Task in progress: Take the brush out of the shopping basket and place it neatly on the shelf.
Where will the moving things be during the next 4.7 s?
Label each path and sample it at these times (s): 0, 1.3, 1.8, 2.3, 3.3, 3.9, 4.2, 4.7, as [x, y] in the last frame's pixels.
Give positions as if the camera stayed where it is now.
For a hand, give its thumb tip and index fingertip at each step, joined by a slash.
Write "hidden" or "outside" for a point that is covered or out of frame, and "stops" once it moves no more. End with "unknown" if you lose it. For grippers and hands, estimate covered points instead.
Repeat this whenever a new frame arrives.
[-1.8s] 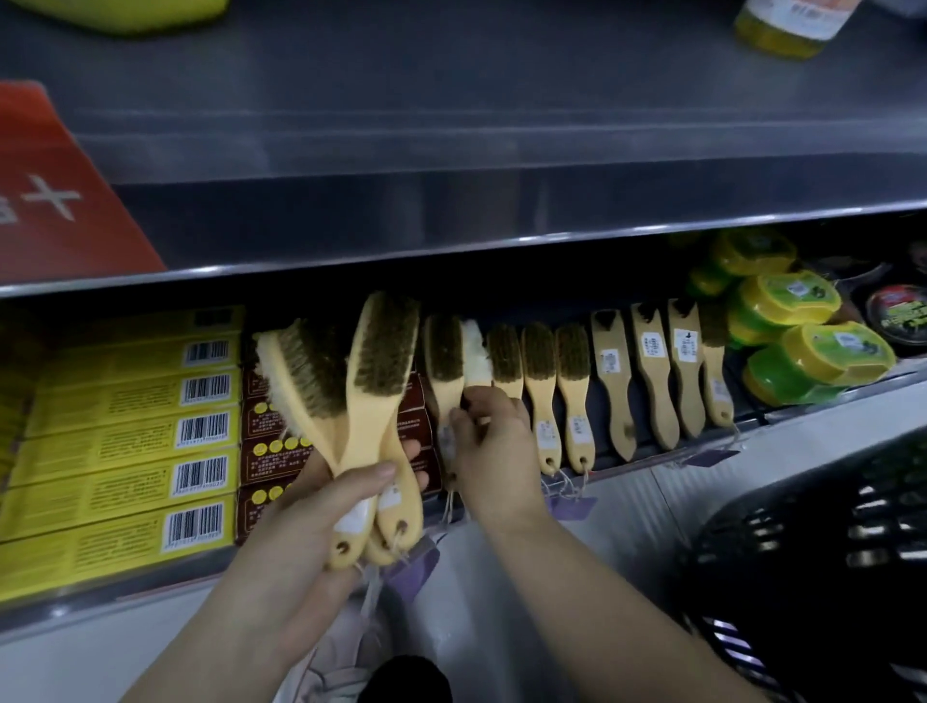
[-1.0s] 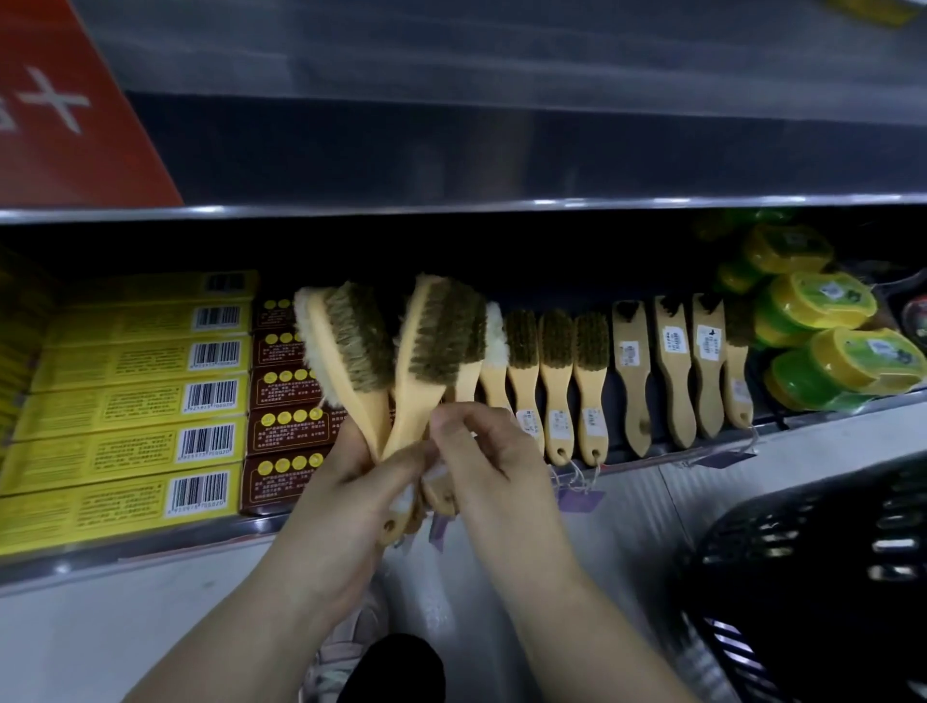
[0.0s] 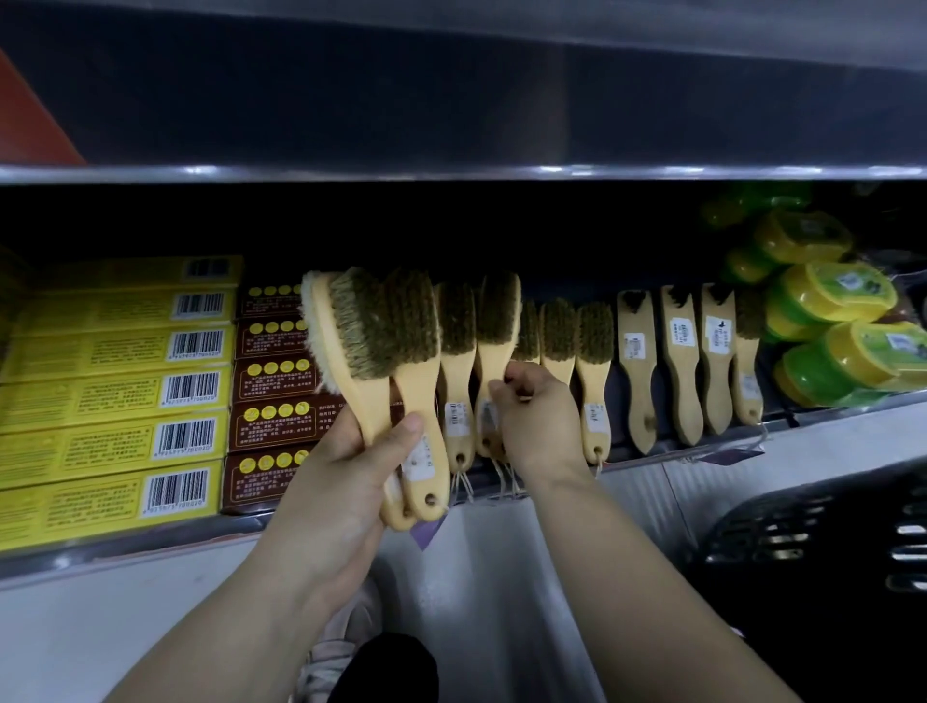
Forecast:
wooden shoe brush: [494, 359] [510, 336] stops
wooden shoe brush: [416, 386] [539, 356] [547, 346] [555, 335] stops
wooden shoe brush: [365, 391] [474, 382] [556, 335] [612, 364] [595, 335] stops
wooden shoe brush: hidden hidden hidden hidden hidden [833, 603] [766, 583] outside
left hand: [425, 422]/[431, 385] [491, 433]/[505, 392] [559, 372]/[573, 358] [543, 488]/[545, 457] [863, 456]/[910, 458] outside outside outside
right hand: [498, 373]/[500, 359] [538, 403]/[541, 371] [568, 405]/[547, 396] [594, 410]/[580, 419] [865, 415]/[848, 389] [902, 614]/[880, 615] [765, 636]/[754, 623] outside

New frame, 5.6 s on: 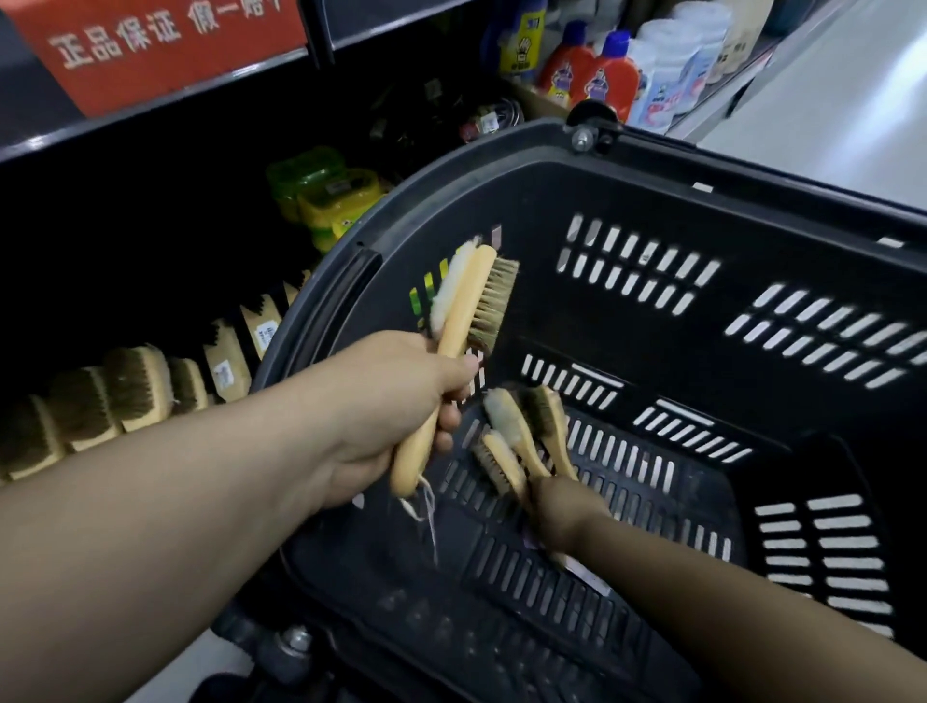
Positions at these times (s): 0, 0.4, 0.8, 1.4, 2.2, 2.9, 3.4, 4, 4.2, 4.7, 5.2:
wooden shoe brush: [449, 355] [454, 333] [454, 322] [436, 309] [414, 295] [427, 299] [424, 298] [436, 279] [416, 258] outside outside
wooden shoe brush: [530, 455] [533, 380] [506, 344] [485, 324] [465, 295] [476, 302] [472, 303] [483, 287] [469, 256] outside outside
wooden shoe brush: [510, 473] [510, 473] [510, 473] [504, 450] [544, 334] [522, 334] [521, 330] [535, 310] [529, 271] outside outside
wooden shoe brush: [558, 446] [558, 446] [558, 446] [558, 446] [558, 446] [558, 446] [552, 443] [570, 382] [596, 324] outside [165, 438]
left hand: [474, 364]/[487, 379] [485, 345]/[504, 354] [521, 327]/[527, 337] [477, 374]/[483, 337] [509, 361]/[495, 338] [513, 332]/[518, 331] [507, 366]/[495, 329] [515, 343]/[503, 320] [507, 320]/[503, 303] outside/[60, 454] outside
right hand: [531, 518]/[536, 511] [532, 432]/[499, 402] [491, 392]/[475, 366] [533, 496]/[526, 467] [567, 442]/[538, 398] [499, 392]/[482, 412] [528, 422]/[533, 419] [546, 443]/[531, 420] [568, 411]/[535, 376] outside [170, 478]/[192, 466]

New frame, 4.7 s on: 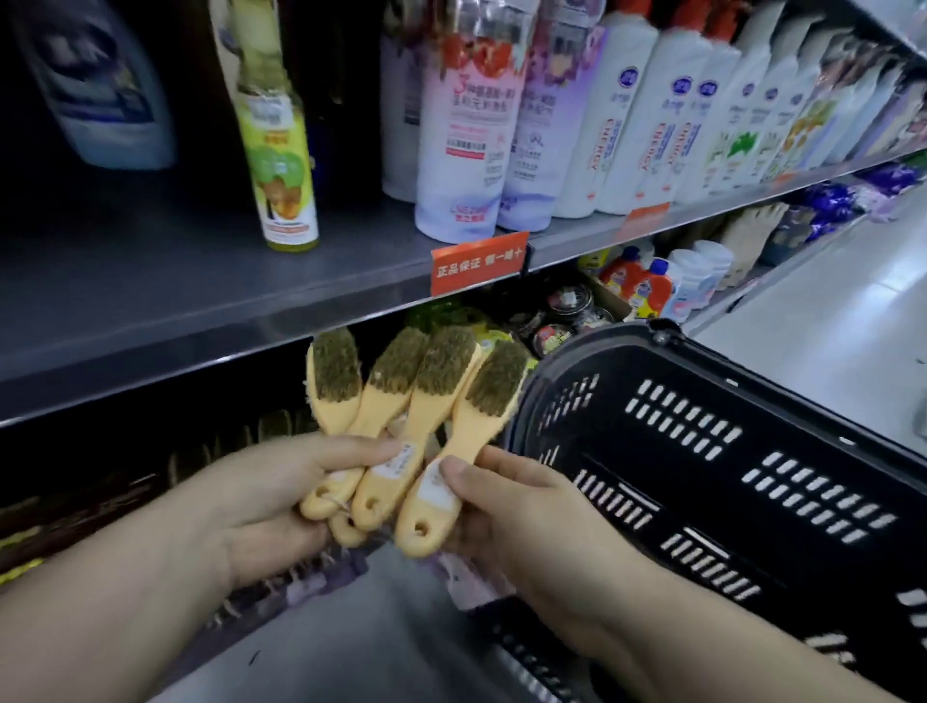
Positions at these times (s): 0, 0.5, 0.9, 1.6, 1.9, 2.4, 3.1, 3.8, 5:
wooden shoe brush: [338, 415] [114, 568] [140, 535] [252, 454] [278, 447] [293, 466] [281, 470] [308, 458] [367, 425]
wooden shoe brush: [380, 409] [162, 540] [185, 515] [285, 440] [310, 438] [323, 455] [316, 459] [338, 447] [415, 424]
wooden shoe brush: [424, 415] [205, 521] [223, 499] [315, 431] [353, 426] [384, 452] [379, 438] stops
wooden shoe brush: [469, 435] [356, 471] [346, 449] [347, 444] [349, 448] stops
left hand: [406, 470]/[430, 459] [218, 557]/[218, 543] [226, 537]/[228, 508] [322, 454]/[308, 443] [337, 450]/[325, 436] [348, 481]/[331, 460] [322, 475]/[333, 474] [335, 461]/[343, 450] [384, 449]/[388, 441]
right hand: [435, 464]/[407, 464] [348, 501]/[355, 497] [357, 467]/[352, 463] [350, 439]/[334, 455] [370, 445]/[356, 446] [391, 443]/[364, 476] [382, 446]/[388, 435] [340, 483]/[333, 472] [382, 451]/[366, 454]

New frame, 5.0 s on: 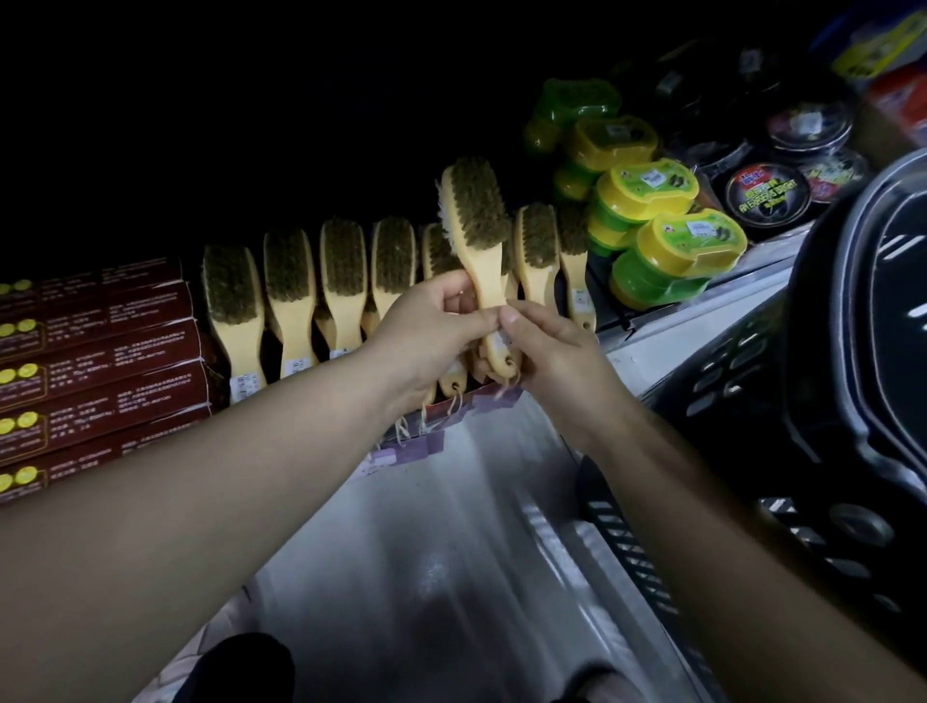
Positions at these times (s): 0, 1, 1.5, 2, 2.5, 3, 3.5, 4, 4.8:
wooden shoe brush: [485, 267] [569, 270] [565, 274] [565, 274] [565, 274] hidden hidden hidden hidden
left hand: [503, 308]/[512, 298] [498, 378]/[515, 321] [358, 407]/[378, 338] [102, 504]/[44, 370] outside outside outside outside outside
right hand: [502, 311]/[476, 310] [572, 309]/[579, 287] [420, 359]/[414, 333] [166, 452]/[172, 385] [6, 477]/[14, 371] outside outside outside outside

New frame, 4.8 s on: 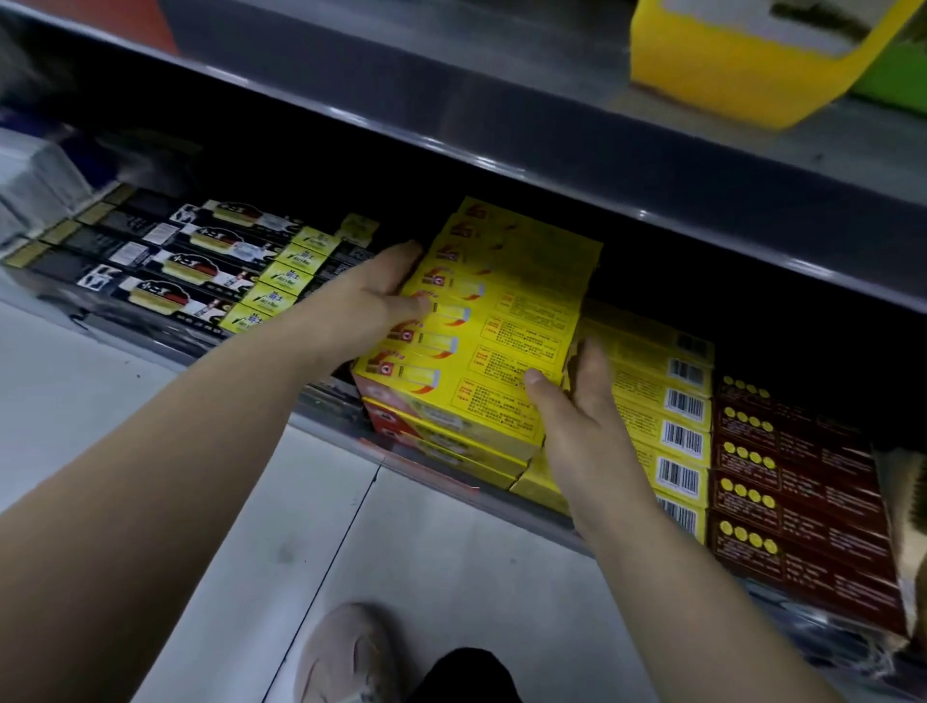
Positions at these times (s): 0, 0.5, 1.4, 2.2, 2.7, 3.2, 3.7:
left hand: [426, 300]/[426, 246] [461, 264]/[467, 220] [392, 362]/[382, 261] [373, 402]/[370, 314] [307, 381]/[247, 239] [312, 388]/[248, 278] [313, 375]/[251, 270]
right hand: [528, 365]/[587, 320] [535, 311]/[590, 288] [504, 472]/[575, 370] [502, 465]/[569, 377] [304, 303]/[327, 241] [305, 319]/[345, 232] [305, 318]/[347, 234]

